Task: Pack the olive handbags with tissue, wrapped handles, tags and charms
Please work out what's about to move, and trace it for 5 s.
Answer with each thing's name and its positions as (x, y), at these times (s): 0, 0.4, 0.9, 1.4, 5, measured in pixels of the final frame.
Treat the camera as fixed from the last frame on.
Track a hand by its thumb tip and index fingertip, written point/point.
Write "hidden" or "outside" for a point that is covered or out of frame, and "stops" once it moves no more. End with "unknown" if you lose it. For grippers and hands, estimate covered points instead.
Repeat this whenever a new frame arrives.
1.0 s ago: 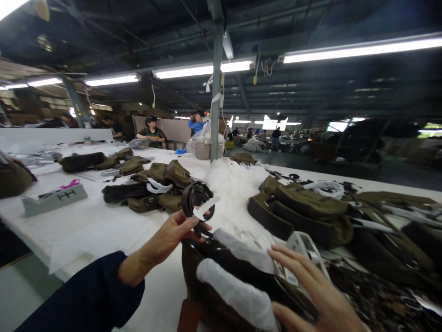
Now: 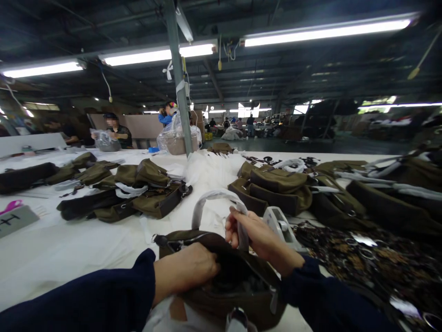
olive handbag with white-wrapped handles: (221, 281) (223, 280) (229, 289) (216, 290) (193, 252)
left hand: (212, 276)/(211, 275) (222, 291)/(222, 294) (225, 280)/(225, 286) (219, 301)/(216, 312) outside
right hand: (231, 206)/(227, 228) (230, 218)/(231, 223) (270, 251)/(265, 235) (267, 239)/(268, 248) unknown

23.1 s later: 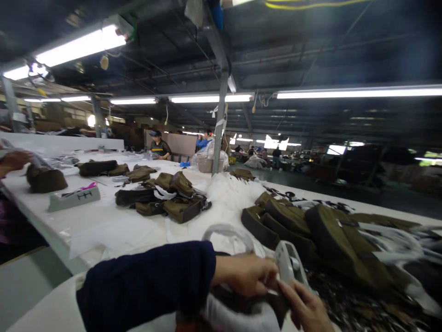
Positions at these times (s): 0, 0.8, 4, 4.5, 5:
olive handbag with white-wrapped handles: (242, 309) (231, 291) (237, 303) (238, 296) (239, 287)
narrow white wrapping strip: (164, 231) (164, 231) (164, 231) (164, 231) (174, 236)
left hand: (262, 296)/(270, 293) (187, 259)/(187, 254) (212, 279)/(212, 270) (173, 240)/(173, 236) (185, 225)/(186, 229)
right hand: (284, 284)/(294, 305) (286, 276)/(301, 294) unknown

